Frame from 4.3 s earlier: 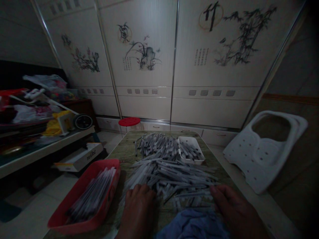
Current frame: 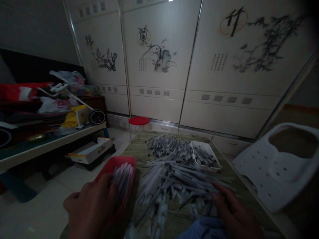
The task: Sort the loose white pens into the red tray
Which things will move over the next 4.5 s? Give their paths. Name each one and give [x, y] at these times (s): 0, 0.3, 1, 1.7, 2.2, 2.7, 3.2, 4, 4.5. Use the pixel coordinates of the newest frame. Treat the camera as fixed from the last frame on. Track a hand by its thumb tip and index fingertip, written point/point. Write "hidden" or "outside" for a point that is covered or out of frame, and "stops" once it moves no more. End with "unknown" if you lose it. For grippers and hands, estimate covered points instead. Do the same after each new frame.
left hand: [115, 180]/[112, 179] [122, 178]/[119, 171] [151, 203]/[157, 202] [153, 199]/[154, 203] [156, 194]/[158, 195] [162, 191]/[160, 185] [162, 192]/[160, 186] [160, 190]/[159, 185] [160, 189]/[159, 185]
right hand: [215, 195]/[212, 186] [222, 195]/[217, 189] [212, 209]/[208, 215] [210, 206]/[207, 210] [201, 210]/[193, 209] [181, 221]/[174, 222] [175, 225]/[171, 227] [180, 224]/[175, 225] [175, 224]/[168, 216]

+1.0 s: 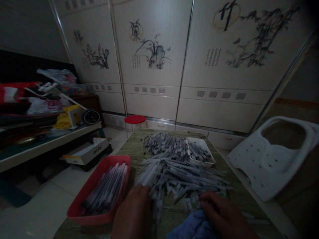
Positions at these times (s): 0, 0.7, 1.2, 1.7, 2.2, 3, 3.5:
left hand: [144, 200]/[151, 199] [147, 196]/[149, 201] [150, 191]/[152, 192] [155, 189]/[153, 183] [155, 189]/[154, 183] [153, 188]/[153, 183] [153, 187]/[153, 182]
right hand: [204, 203]/[201, 208] [203, 200]/[200, 204] [194, 204]/[187, 204] [175, 216]/[169, 218] [169, 220]/[165, 222] [174, 219]/[169, 221] [169, 220]/[162, 212]

